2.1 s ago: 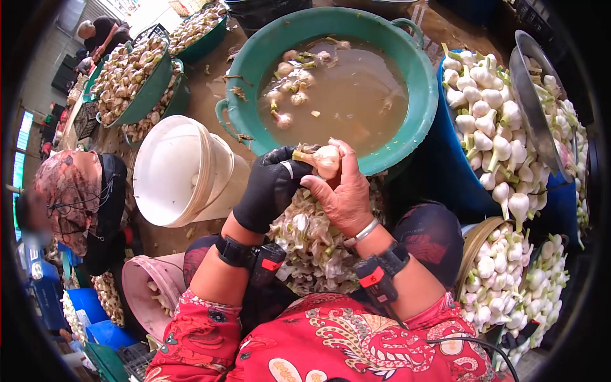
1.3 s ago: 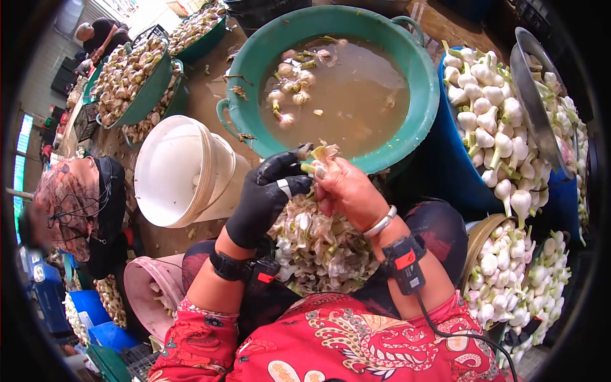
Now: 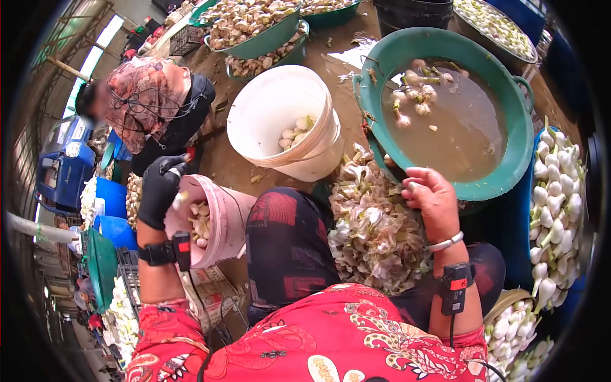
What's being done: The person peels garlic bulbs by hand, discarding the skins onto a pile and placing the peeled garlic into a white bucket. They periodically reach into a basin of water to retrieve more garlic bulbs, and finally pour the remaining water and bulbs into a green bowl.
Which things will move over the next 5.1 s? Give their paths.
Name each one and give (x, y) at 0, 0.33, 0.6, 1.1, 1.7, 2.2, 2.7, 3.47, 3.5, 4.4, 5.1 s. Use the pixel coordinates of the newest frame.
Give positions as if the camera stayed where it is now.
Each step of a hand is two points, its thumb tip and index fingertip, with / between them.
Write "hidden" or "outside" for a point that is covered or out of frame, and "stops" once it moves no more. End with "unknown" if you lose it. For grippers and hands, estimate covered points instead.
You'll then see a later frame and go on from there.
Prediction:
left hand: (185, 165)/(188, 160) (372, 159)/(404, 180) (403, 145)/(428, 171) (422, 193)/(427, 170) (399, 211)/(421, 162) (409, 198)/(404, 153) (404, 195)/(412, 152) (397, 193)/(402, 178) (398, 191)/(403, 175) (406, 195)/(417, 146) (401, 174)/(400, 119)
right hand: (413, 184)/(409, 170) (398, 187)/(402, 166) (444, 172)/(443, 173) (427, 174)/(418, 174) (438, 179)/(439, 173) (392, 201)/(404, 200) (393, 199)/(403, 200) (397, 200)/(397, 188) (398, 200)/(397, 188) (413, 179)/(419, 188) (393, 199)/(398, 205)

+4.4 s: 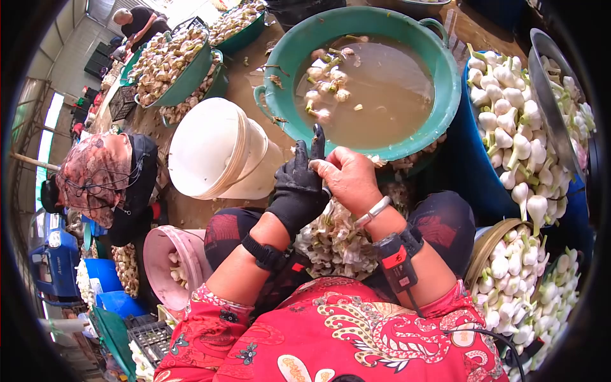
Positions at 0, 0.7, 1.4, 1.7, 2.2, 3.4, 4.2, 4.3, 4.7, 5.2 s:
pinkish garlic bulb: (323, 116) (323, 116) (323, 116) (323, 116) (323, 116) (339, 135) (343, 140) (340, 146) (343, 146) (315, 130)
left hand: (326, 178)/(313, 130) (312, 161)/(290, 113) (303, 118)/(302, 99) (330, 133)/(324, 111) (321, 116)/(321, 101) (308, 126)/(322, 116) (320, 140)/(329, 128) (316, 141)/(324, 130) (304, 133)/(312, 117) (292, 125)/(300, 118)
right hand: (318, 162)/(330, 167) (299, 187)/(308, 191) (315, 159)/(316, 169) (319, 161)/(319, 169) (341, 155)/(342, 160) (331, 133)/(334, 116) (340, 132)/(336, 124) (341, 130)/(331, 135) (347, 121)/(329, 128) (324, 192)/(321, 189)

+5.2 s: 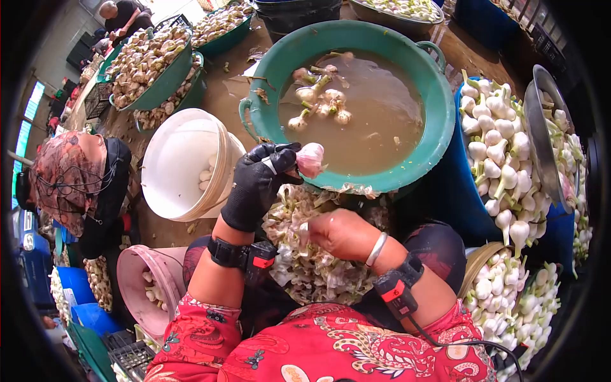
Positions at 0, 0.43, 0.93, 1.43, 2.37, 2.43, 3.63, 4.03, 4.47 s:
pinkish garlic bulb: (309, 159) (328, 166) (315, 162) (319, 159) hidden hidden hidden hidden hidden
round garlic bulb with green stem: (296, 124) (296, 124) (296, 124) (296, 124) (296, 124) (298, 126) (332, 171) (338, 171) (327, 193)
left hand: (290, 158)/(298, 148) (305, 163)/(315, 154) (304, 177)/(315, 153) (306, 172)/(312, 150) (288, 139)/(305, 119) (299, 139)/(313, 123) (306, 165)/(316, 155) (310, 168)/(319, 154) (305, 180)/(308, 167)
right hand: (318, 228)/(316, 224) (326, 180)/(334, 156) (343, 211)/(344, 208) (342, 173)/(352, 183) (336, 200)/(324, 186) (341, 195)/(332, 179) (323, 187)/(332, 154) (335, 175)/(337, 153) (338, 172)/(324, 177)

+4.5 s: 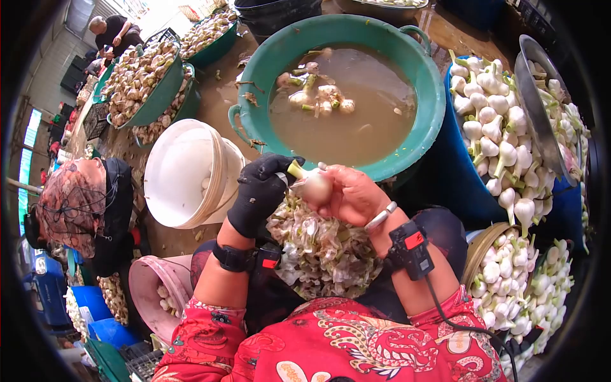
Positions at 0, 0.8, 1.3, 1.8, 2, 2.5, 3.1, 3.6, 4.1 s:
round garlic bulb with green stem: (315, 187) (318, 192) (305, 174) (295, 163) (313, 182) (290, 158) (308, 170) (311, 176) (282, 158)
left hand: (294, 176)/(296, 164) (302, 178)/(308, 173) (285, 167)/(292, 158) (283, 160)/(285, 154) (302, 173)/(303, 163) (277, 156)/(281, 147) (294, 168)/(295, 155) (288, 168)/(295, 159) (261, 156)/(269, 153)
right hand: (324, 166)/(311, 172) (321, 172)/(320, 169) (322, 188)/(318, 172) (319, 201)/(322, 194) (324, 181)/(328, 174) (319, 206)/(324, 203) (327, 179)/(325, 173) (326, 185)/(327, 177) (329, 198)/(333, 196)

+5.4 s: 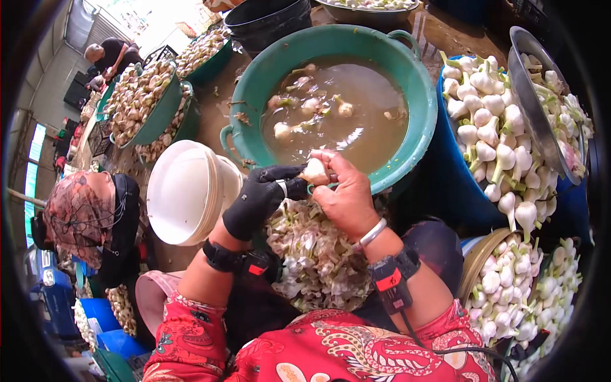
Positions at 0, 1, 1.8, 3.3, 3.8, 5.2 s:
small garlic bulb with long stem: (316, 172) (309, 189) (311, 201) (305, 231) (292, 209) (293, 222)
left hand: (298, 182)/(304, 170) (286, 186)/(297, 176) (288, 198)/(292, 181) (292, 239)/(294, 228) (267, 210)/(277, 196) (267, 224)/(273, 200)
right hand: (318, 187)/(318, 153) (303, 193)/(308, 172) (315, 181)/(310, 189) (313, 222)/(308, 204) (287, 225)/(285, 197) (299, 203)/(288, 214)

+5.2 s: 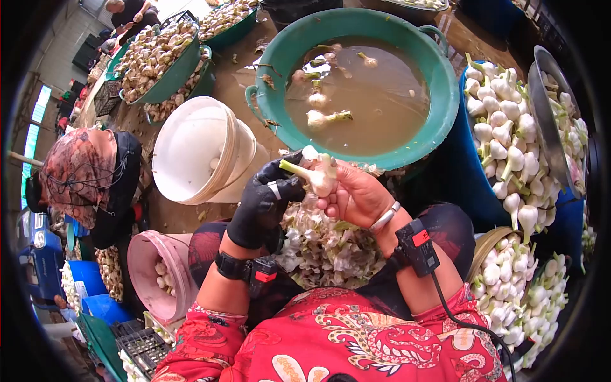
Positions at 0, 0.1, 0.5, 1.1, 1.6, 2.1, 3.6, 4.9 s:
small garlic bulb with long stem: (322, 180) (317, 182) (297, 167) (135, 210) hidden hidden hidden hidden
large garlic bulb with thick green stem: (316, 119) (316, 119) (316, 119) (316, 119) (343, 108) (360, 116) (340, 166) (337, 160)
left hand: (295, 179)/(302, 157) (294, 179)/(298, 156) (276, 158)/(288, 152) (124, 210)/(129, 207) (331, 125)/(339, 100) (334, 114)/(334, 113) (318, 162)/(321, 149) (281, 176)/(284, 172)
right hand: (332, 160)/(317, 171) (326, 165)/(314, 171) (317, 227)/(321, 218) (319, 197)/(312, 192) (323, 195)/(329, 200) (344, 167)/(369, 116) (348, 145)/(338, 140) (360, 168)/(340, 141)

